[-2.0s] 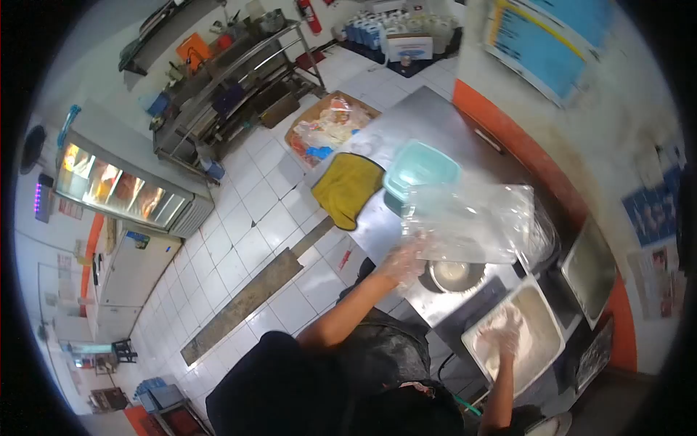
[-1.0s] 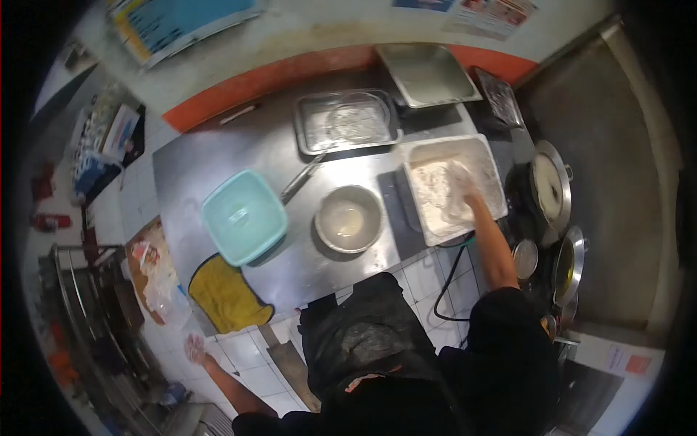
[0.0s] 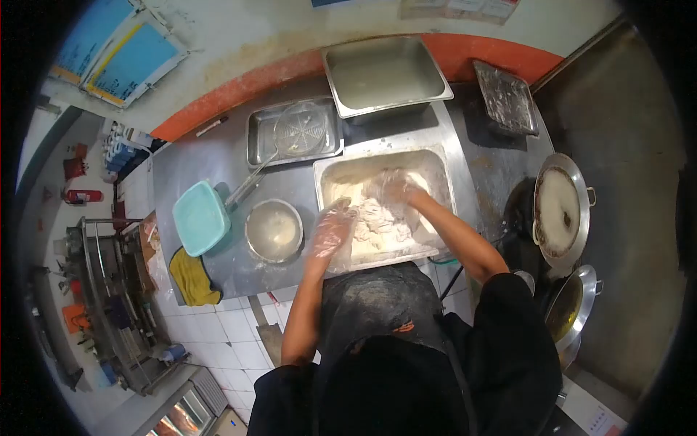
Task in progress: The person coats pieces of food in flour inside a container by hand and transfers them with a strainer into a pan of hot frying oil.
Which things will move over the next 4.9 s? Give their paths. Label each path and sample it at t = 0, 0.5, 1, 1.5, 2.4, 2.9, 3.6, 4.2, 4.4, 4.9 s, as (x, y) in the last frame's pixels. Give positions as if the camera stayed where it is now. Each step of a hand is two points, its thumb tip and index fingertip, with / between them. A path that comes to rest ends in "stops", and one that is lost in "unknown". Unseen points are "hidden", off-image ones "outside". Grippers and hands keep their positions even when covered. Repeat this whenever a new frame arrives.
flour-coated chicken pieces: (379, 218) (382, 214) (382, 212) (374, 196) (374, 180) (387, 200) (383, 200) (385, 206) (383, 209) (383, 199)
left hand: (353, 213)/(349, 204) (359, 203)/(337, 198) (365, 198)/(349, 200) (359, 186)/(354, 180) (367, 182)/(369, 183) (375, 217)/(374, 210) (361, 191)/(359, 192) (365, 197)/(363, 202) (374, 194)/(372, 198) (364, 189)/(365, 185)
right hand: (372, 202)/(384, 199) (410, 213)/(409, 202) (393, 200)/(390, 191) (392, 186)/(392, 185) (387, 181)/(386, 175) (395, 218)/(404, 204) (399, 189)/(398, 197) (398, 213)/(403, 203) (383, 211)/(388, 204) (390, 191)/(393, 189)

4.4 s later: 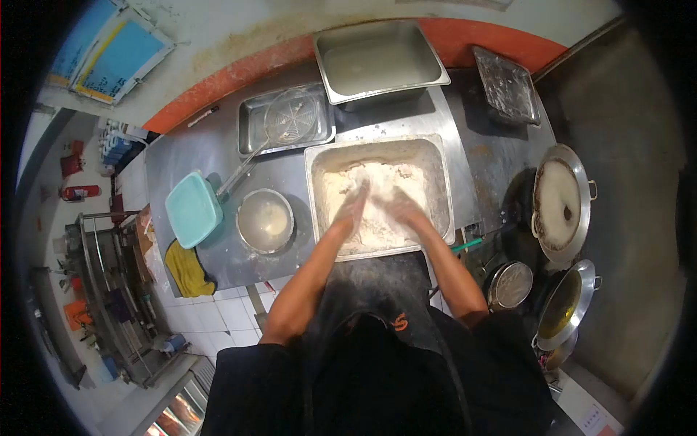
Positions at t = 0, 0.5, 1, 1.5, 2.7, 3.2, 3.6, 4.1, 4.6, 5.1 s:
flour-coated chicken pieces: (376, 198) (376, 187) (377, 186) (380, 198) (375, 180) (376, 202) (375, 180) (377, 183) (378, 201) (376, 173)
left hand: (366, 183)/(365, 187) (356, 177)/(358, 173) (362, 170)/(368, 177) (352, 194)/(346, 191) (359, 171)/(357, 175) (368, 183)/(368, 178) (364, 171)/(369, 165) (364, 181)/(358, 177) (361, 189)/(360, 181) (374, 175)/(369, 166)
right hand: (375, 201)/(381, 193) (384, 180)/(388, 177) (390, 184)/(394, 176) (395, 200)/(403, 196) (390, 185)/(391, 172) (385, 195)/(387, 189) (387, 178)/(384, 173) (396, 186)/(396, 178) (394, 196)/(389, 187) (385, 170)/(385, 163)

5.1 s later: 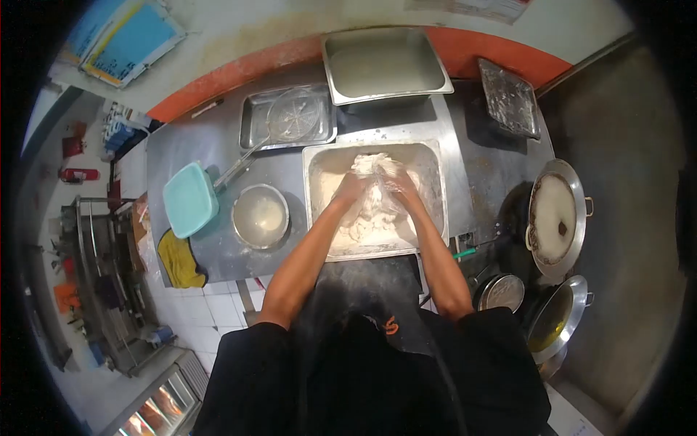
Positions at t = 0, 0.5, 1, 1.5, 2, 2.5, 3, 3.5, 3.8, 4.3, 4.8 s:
flour-coated chicken pieces: (374, 177) (380, 189) (379, 185) (359, 196) (359, 196) (374, 198) (374, 188) (373, 192) (376, 192) (369, 189) (382, 194)
left hand: (372, 178)/(367, 168) (353, 194)/(346, 183) (368, 202)/(366, 182) (405, 240)/(408, 237) (407, 258)/(408, 251) (367, 224)/(361, 216) (353, 196)/(343, 190) (343, 196)/(341, 195) (365, 195)/(359, 192) (364, 192)/(350, 183) (366, 193)/(363, 188)
right hand: (383, 174)/(384, 167) (412, 195)/(414, 180) (407, 195)/(410, 174) (406, 197)/(399, 192) (407, 199)/(401, 194) (405, 208)/(406, 201) (406, 183)/(401, 181) (404, 197)/(404, 193) (388, 200)/(389, 201) (383, 190)/(384, 186) (394, 193)/(393, 192)

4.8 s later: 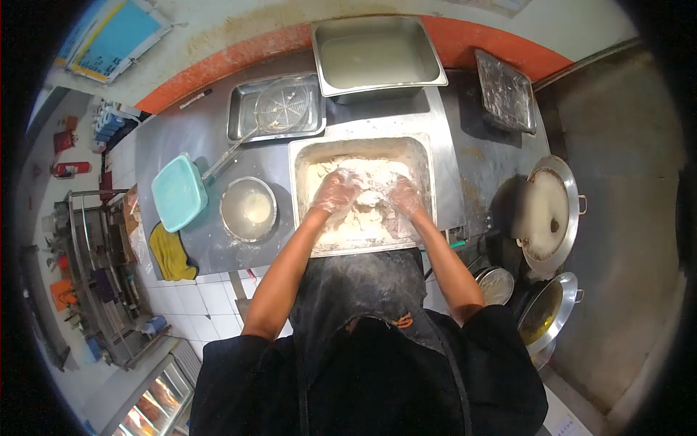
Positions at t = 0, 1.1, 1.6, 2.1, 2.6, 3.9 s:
left hand: (354, 187)/(351, 181) (352, 199)/(349, 199) (347, 183)/(348, 183) (347, 183)/(343, 178) (363, 199)/(362, 183) (328, 184)/(329, 186)
right hand: (383, 186)/(382, 185) (370, 207)/(376, 207) (368, 186)/(368, 170) (390, 188)/(391, 183) (402, 188)/(406, 187) (386, 196)/(387, 191)

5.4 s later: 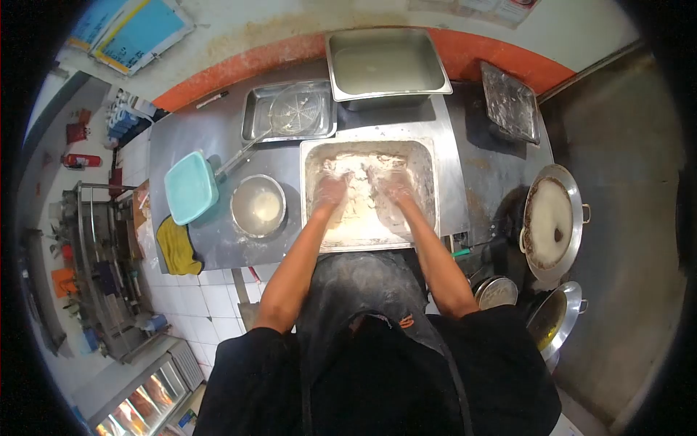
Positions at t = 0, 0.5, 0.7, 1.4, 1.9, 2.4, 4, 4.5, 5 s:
wire strainer with long handle: (295, 111) (295, 111) (295, 111) (295, 111) (295, 111) (295, 111) (295, 111) (291, 105) (363, 163)
flour-coated chicken pieces: (363, 177) (368, 197) (367, 187) (369, 200) (369, 183) (374, 194) (353, 186) (367, 190) (384, 155)
left hand: (348, 177)/(340, 182) (342, 199)/(344, 187) (335, 167)/(346, 172) (347, 201)/(351, 191) (355, 165)/(356, 163) (340, 179)/(355, 182) (287, 140)/(292, 145) (253, 148)/(256, 146) (309, 220)/(323, 218)
right hand: (373, 175)/(382, 171) (394, 199)/(395, 196) (401, 174)/(398, 174) (396, 194)/(396, 188) (389, 169)/(391, 168) (405, 178)/(396, 182) (375, 189)/(392, 177) (380, 199)/(396, 178) (392, 174)/(401, 138)

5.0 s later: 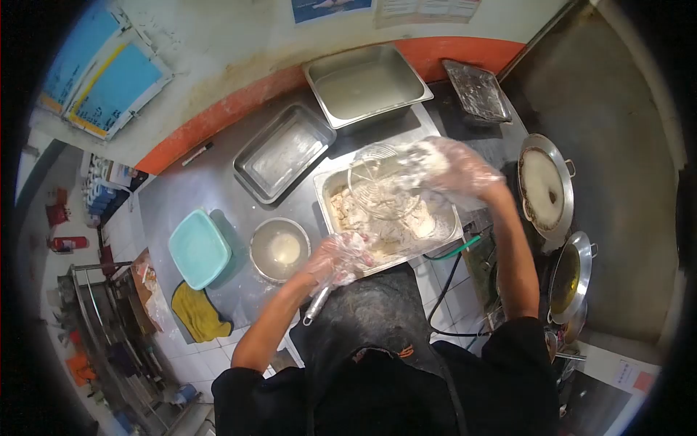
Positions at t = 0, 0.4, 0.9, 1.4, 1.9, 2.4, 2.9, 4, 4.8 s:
wire strainer with long handle: (384, 181) (377, 197) (398, 185) (401, 196) (401, 188) (407, 195) (426, 161) (593, 204) (446, 196)
flour-coated chicken pieces: (416, 167) (378, 198) (402, 187) (401, 198) (407, 195) (426, 209) (463, 184) (574, 220) (592, 225)
left hand: (358, 246)/(367, 240) (356, 260)/(366, 251) (379, 259)/(392, 254) (385, 272)/(391, 262) (398, 265)/(402, 257) (416, 269)/(425, 274) (468, 246)/(462, 238) (371, 202)/(355, 189) (398, 209)/(394, 193)
right hand: (425, 183)/(422, 149) (435, 213)/(444, 200) (460, 159)/(436, 155) (430, 162)/(430, 152) (462, 175)/(462, 159) (475, 223)/(474, 212) (468, 286)/(455, 285) (579, 252)/(583, 247) (501, 281)/(492, 276)

